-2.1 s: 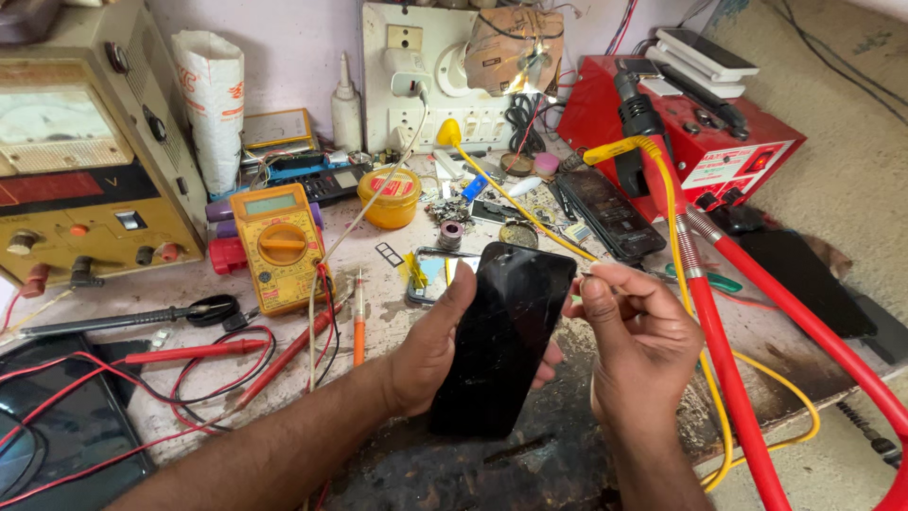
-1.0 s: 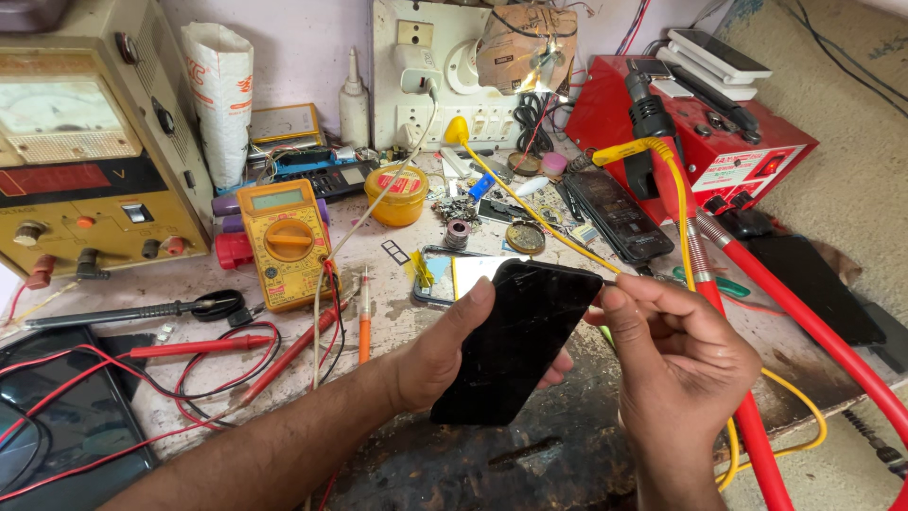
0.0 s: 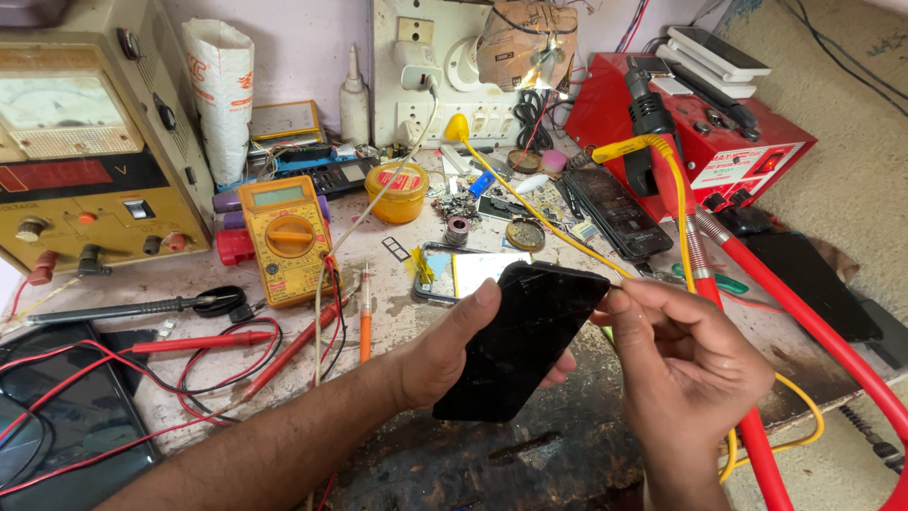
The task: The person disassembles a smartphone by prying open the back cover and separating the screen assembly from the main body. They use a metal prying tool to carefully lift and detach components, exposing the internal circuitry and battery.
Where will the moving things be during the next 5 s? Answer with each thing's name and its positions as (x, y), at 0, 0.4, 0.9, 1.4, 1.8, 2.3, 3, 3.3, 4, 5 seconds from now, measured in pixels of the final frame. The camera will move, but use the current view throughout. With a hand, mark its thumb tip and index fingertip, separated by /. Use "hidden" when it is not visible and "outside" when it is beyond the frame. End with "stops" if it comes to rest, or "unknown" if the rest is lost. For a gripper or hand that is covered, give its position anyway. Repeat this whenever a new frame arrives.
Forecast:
black smartphone screen assembly: (519, 341) (520, 341) (521, 342) (520, 342) (520, 342) (522, 343) (524, 343) (526, 347) (533, 354) (538, 360)
small metal prying blade: (614, 285) (615, 286) (617, 287) (615, 286) (616, 286) (617, 286) (619, 283) (623, 289) (631, 298) (623, 305)
left hand: (479, 279)/(565, 307) (481, 281)/(567, 308) (481, 281)/(567, 308) (483, 278)/(569, 309) (484, 279)/(570, 308) (485, 278)/(569, 307) (491, 280)/(571, 315) (497, 286)/(577, 320) (510, 300)/(583, 331) (516, 314)/(586, 350)
right hand: (623, 298)/(634, 282) (623, 302)/(635, 284) (622, 301)/(633, 285) (621, 301)/(633, 283) (623, 300)/(634, 284) (625, 300)/(635, 284) (630, 296)/(634, 279) (635, 301)/(642, 282) (650, 310)/(667, 276) (637, 312)/(642, 295)

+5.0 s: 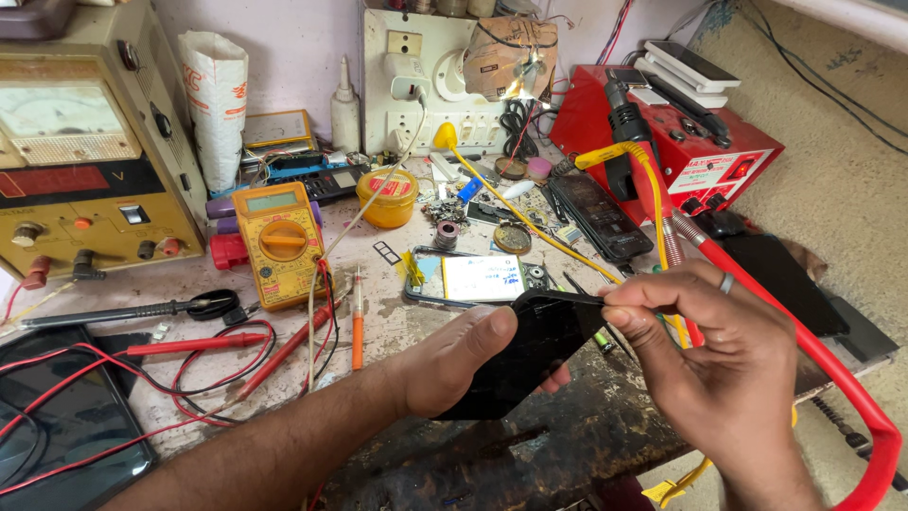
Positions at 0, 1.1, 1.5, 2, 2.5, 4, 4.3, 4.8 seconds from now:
black smartphone screen assembly: (524, 355) (518, 355) (523, 355) (529, 355) (521, 351) (488, 340) (482, 335) (477, 333)
small metal prying blade: (602, 301) (584, 300) (589, 300) (620, 304) (601, 285) (551, 288) (529, 315) (540, 281)
left hand: (501, 310)/(570, 346) (495, 308)/(563, 349) (501, 313)/(565, 356) (500, 314)/(566, 351) (487, 319)/(561, 344) (470, 252)/(544, 264) (461, 245)/(533, 253) (444, 238)/(518, 239)
right hand: (615, 308)/(619, 291) (600, 296)/(601, 285) (613, 305)/(611, 287) (636, 311)/(633, 290) (612, 298)/(613, 283) (554, 305)/(556, 294) (535, 328)/(533, 324) (550, 293)/(553, 274)

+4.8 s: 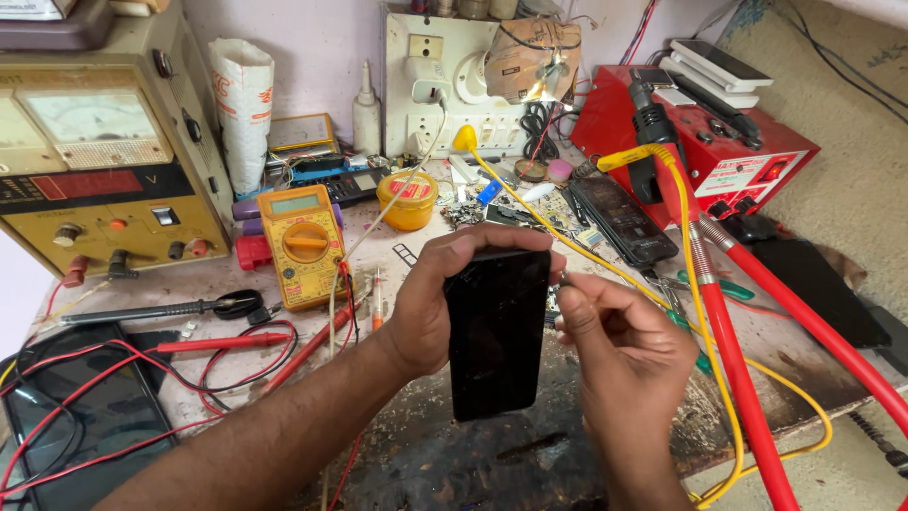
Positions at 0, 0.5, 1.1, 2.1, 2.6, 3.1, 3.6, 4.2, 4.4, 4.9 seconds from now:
black smartphone screen assembly: (497, 334) (497, 336) (500, 336) (482, 325) (495, 317) (507, 310) (520, 320) (527, 322) (528, 325) (540, 333)
small metal prying blade: (560, 282) (555, 274) (556, 271) (531, 322) (540, 323) (551, 295) (565, 263) (575, 262) (577, 264) (594, 284)
left hand: (464, 238)/(539, 240) (461, 249)/(540, 252) (469, 251)/(541, 254) (448, 225)/(495, 214) (502, 215)/(508, 236) (527, 221)/(525, 239) (544, 235)/(542, 249) (550, 238)/(547, 259) (550, 241)/(544, 269) (553, 268)/(551, 259)
right hand: (570, 295)/(574, 276) (565, 286)/(572, 268) (566, 285)/(574, 269) (536, 332)/(537, 326) (547, 328)/(555, 325) (564, 303)/(571, 293) (571, 274)/(582, 262) (583, 275)/(591, 263) (585, 280)/(592, 265) (603, 294)/(609, 279)

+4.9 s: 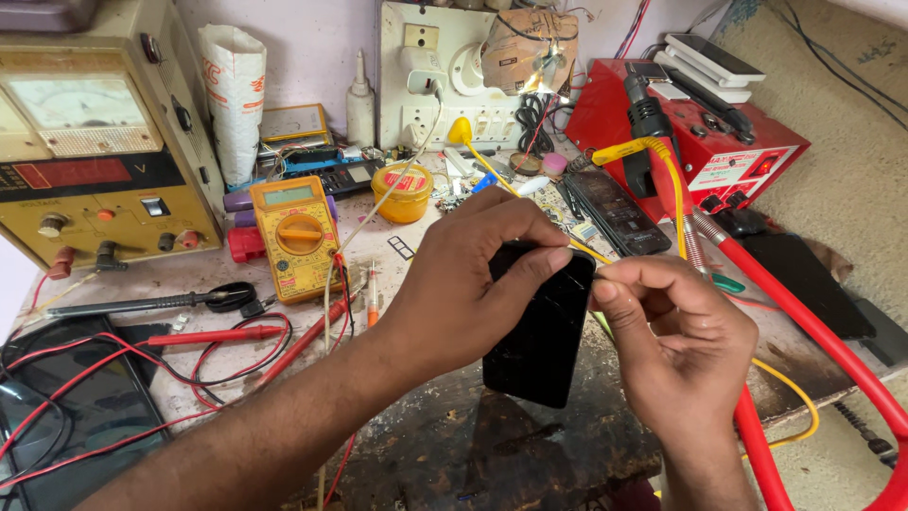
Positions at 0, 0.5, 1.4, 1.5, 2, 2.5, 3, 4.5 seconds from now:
black smartphone screen assembly: (541, 326) (546, 350) (538, 359) (539, 359) (521, 385) (539, 380) (556, 374) (490, 383)
left hand: (555, 261)/(553, 252) (558, 282)/(542, 275) (553, 275)/(534, 274) (549, 275)/(531, 276) (541, 270)/(544, 263) (530, 295)/(541, 283) (535, 309)/(527, 304) (521, 256)/(515, 268)
right hand: (603, 288)/(610, 273) (587, 310)/(599, 295) (571, 311)/(583, 296) (570, 313)/(582, 296) (551, 322)/(574, 322) (545, 316)/(565, 322) (533, 318)/(561, 319) (521, 320)/(538, 316)

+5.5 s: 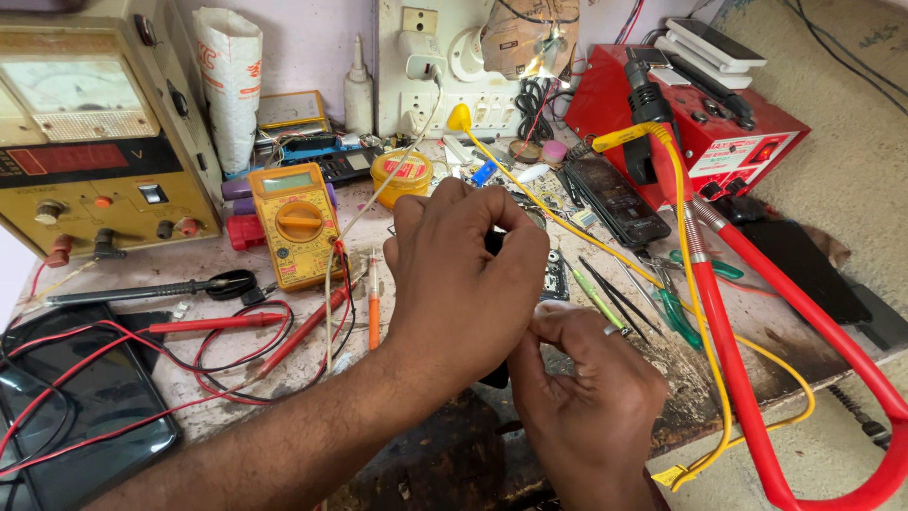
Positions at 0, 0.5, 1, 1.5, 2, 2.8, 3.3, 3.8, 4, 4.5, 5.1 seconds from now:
black smartphone screen assembly: (495, 369) (492, 367) (482, 347) (481, 336) (476, 328) (484, 347) (497, 359) (496, 371) (495, 372) (521, 280) (527, 340)
small metal prying blade: hidden hidden hidden hidden hidden (536, 337) (561, 312) (525, 291) (526, 294) (541, 300) (557, 305)
left hand: (528, 239)/(521, 245) (526, 234)/(519, 242) (514, 218)/(506, 227) (502, 208)/(495, 213) (491, 200)/(486, 212) (515, 218)/(507, 224) (517, 252)/(525, 227) (501, 248)/(505, 205) (500, 251)/(505, 203) (499, 253)/(504, 202) (527, 269)/(550, 211)
right hand: (519, 326)/(534, 320) (520, 330)/(535, 323) (508, 339)/(520, 330) (507, 355)/(517, 344) (505, 361)/(514, 349) (539, 353)/(549, 339) (545, 326)/(569, 288) (527, 303)/(549, 296) (525, 308)/(544, 304) (520, 301)/(541, 299) (560, 318)/(573, 299)

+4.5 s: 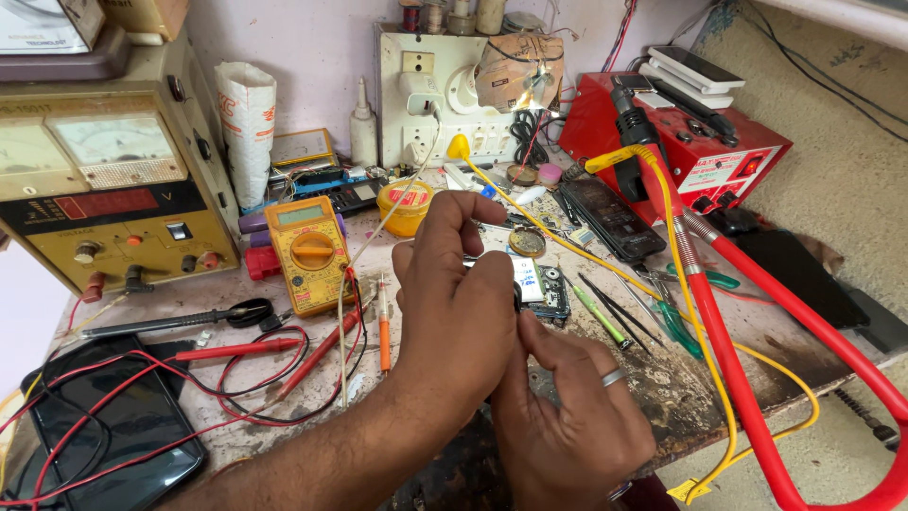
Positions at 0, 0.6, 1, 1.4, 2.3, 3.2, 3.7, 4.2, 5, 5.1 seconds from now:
black smartphone screen assembly: (516, 301) (524, 355) (546, 328) (534, 350) (535, 340) (533, 323) (532, 312) (539, 311) (521, 307) (523, 305)
small metal prying blade: (536, 318) (552, 323) (565, 339) hidden hidden hidden hidden hidden hidden hidden
left hand: (495, 277)/(498, 231) (521, 291)/(539, 237) (535, 318)/(558, 240) (533, 315)/(530, 217) (513, 302)/(491, 215) (517, 286)/(495, 192) (540, 339)/(558, 282) (553, 332)/(545, 275) (539, 313)/(526, 264) (539, 312)/(526, 263)
right hand: (516, 320)/(535, 317) (556, 335)/(566, 317) (573, 344)/(591, 334) (557, 345)/(570, 336) (555, 338)/(555, 303) (540, 336)/(556, 318) (567, 326)/(574, 302) (607, 328)/(618, 300) (594, 348)/(602, 340) (574, 346)/(578, 337)

